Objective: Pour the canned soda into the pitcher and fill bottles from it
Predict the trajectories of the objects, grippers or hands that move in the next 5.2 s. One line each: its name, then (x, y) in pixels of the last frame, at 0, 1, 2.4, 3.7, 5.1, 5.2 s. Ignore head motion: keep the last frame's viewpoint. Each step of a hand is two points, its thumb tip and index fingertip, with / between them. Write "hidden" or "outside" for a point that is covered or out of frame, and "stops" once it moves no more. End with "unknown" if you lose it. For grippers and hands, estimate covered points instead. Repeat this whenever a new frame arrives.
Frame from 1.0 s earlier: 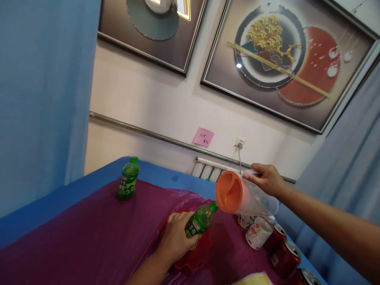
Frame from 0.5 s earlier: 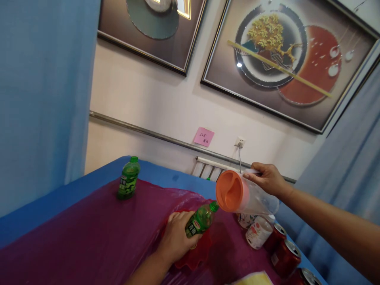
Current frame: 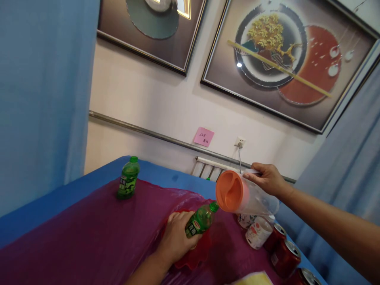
clear pitcher with orange lid: (245, 195) (246, 196) (246, 196) (246, 197) (232, 213) (234, 214)
left hand: (197, 236)/(198, 216) (196, 236)/(198, 216) (197, 237)/(199, 217) (197, 238)/(199, 218) (199, 226)/(194, 208) (199, 226)/(196, 209)
right hand: (242, 174)/(258, 179) (243, 176)/(260, 180) (243, 176)/(260, 181) (243, 176)/(260, 181) (255, 206)/(248, 217) (257, 208)/(249, 217)

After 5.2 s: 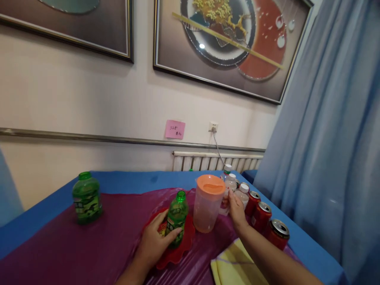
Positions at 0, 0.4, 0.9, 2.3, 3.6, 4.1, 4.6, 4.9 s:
clear pitcher with orange lid: (208, 203) (212, 199) (212, 199) (212, 199) (212, 199) (212, 199) (209, 202) (210, 193)
green plastic bottle: (176, 218) (181, 225) (201, 223) (250, 216) stops
green plastic bottle: (87, 199) (87, 199) (87, 199) (87, 199) hidden (136, 188) (163, 218) (166, 220)
left hand: (177, 227)/(172, 210) (182, 236)/(177, 213) (179, 235)/(173, 208) (168, 213)/(164, 205) unknown
right hand: (230, 190)/(226, 199) (197, 235)/(205, 205) (202, 231)/(212, 202) unknown

